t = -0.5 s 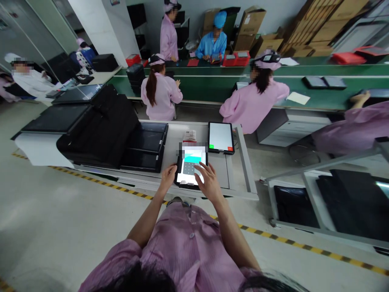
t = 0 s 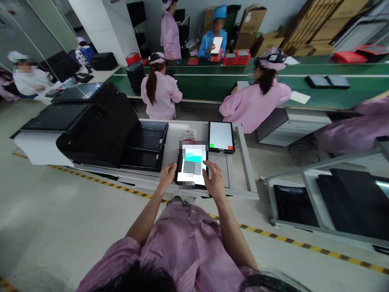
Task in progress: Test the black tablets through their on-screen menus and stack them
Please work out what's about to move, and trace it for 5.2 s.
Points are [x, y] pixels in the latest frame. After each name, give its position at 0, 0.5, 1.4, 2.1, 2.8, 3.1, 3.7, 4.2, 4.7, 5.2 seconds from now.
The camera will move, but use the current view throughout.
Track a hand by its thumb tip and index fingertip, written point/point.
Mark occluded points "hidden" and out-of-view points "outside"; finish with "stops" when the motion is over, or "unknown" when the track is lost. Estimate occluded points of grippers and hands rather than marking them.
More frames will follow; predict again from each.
left hand: [176, 164]/[178, 166] [176, 162]/[177, 170] [178, 163]/[178, 171] [177, 162]/[178, 171] [182, 160]/[182, 156] stops
right hand: [204, 170]/[202, 161] [205, 167]/[203, 159] [201, 161]/[198, 154] [202, 163]/[199, 158] [203, 163]/[201, 159] [202, 163]/[199, 159] [202, 161]/[199, 154] [204, 158]/[201, 153] [202, 155]/[199, 151] [210, 161]/[210, 154]

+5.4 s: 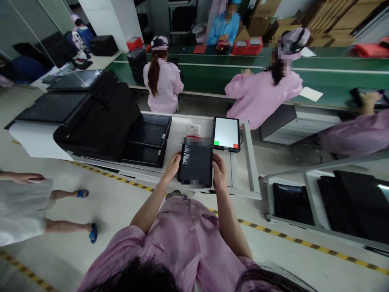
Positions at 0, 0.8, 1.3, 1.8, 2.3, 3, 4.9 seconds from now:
black tablet: [196, 162] [195, 164] [196, 164] [197, 164] [196, 164] [196, 164] [228, 130]
right hand: [213, 162]/[214, 153] [204, 152]/[202, 146] [207, 156]/[205, 150] [206, 154]/[206, 148] [208, 161]/[204, 156] [208, 158]/[203, 154] [241, 128]/[238, 131]

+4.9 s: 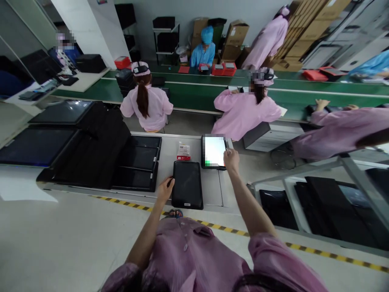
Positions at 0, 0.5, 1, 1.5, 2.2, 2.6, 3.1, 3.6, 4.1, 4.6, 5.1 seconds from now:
black tablet: [187, 184] [185, 183] [181, 181] stops
left hand: [174, 179]/[175, 178] [172, 176]/[174, 178] [168, 174]/[171, 175] [168, 174]/[171, 174] [164, 176]/[169, 173] [165, 178]/[169, 174] stops
right hand: [225, 149]/[223, 151] [193, 178]/[197, 170] [188, 174]/[195, 165] [190, 173]/[195, 165] [189, 182]/[194, 171] [190, 182]/[194, 171] [192, 185]/[194, 175] [184, 199]/[194, 179] [184, 193]/[194, 178] [172, 192]/[170, 183] [182, 193]/[180, 187]

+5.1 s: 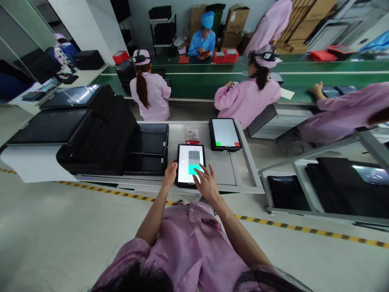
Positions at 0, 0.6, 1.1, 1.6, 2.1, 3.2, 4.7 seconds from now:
right hand: [195, 175]/[193, 169] [194, 175]/[194, 163] [200, 174]/[201, 163] [199, 165]/[198, 158] [198, 165]/[196, 159] [201, 164]/[198, 160] [204, 153]/[203, 147]

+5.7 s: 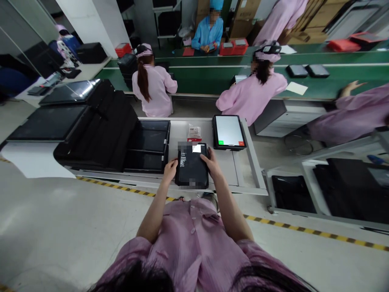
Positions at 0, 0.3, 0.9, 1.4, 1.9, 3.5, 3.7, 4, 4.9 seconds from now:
black tablet: [192, 165] [192, 166] [192, 165] [191, 165] [193, 165] [230, 131] [232, 127] stops
left hand: [177, 160]/[181, 161] [177, 160]/[180, 161] [177, 160]/[181, 161] [177, 160]/[180, 160] [176, 161]/[178, 160] [217, 126]/[216, 131] [213, 129]/[212, 130] [179, 152]/[178, 149] [178, 158]/[180, 158]
right hand: [202, 153]/[207, 145] [202, 153]/[203, 146] [200, 162]/[197, 156] [198, 161]/[195, 155] [209, 162]/[208, 158] unknown

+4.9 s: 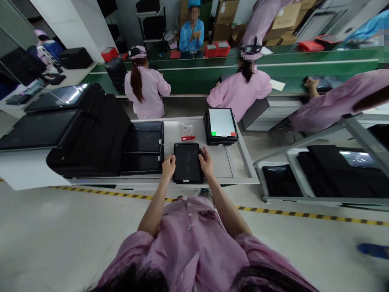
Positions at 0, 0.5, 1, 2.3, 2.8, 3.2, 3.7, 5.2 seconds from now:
right hand: [199, 154]/[203, 147] [197, 166]/[203, 154] [194, 172]/[201, 153] [192, 174]/[199, 156] [192, 171]/[200, 155] [192, 165]/[199, 151] [194, 166]/[201, 154] [195, 165]/[202, 153]

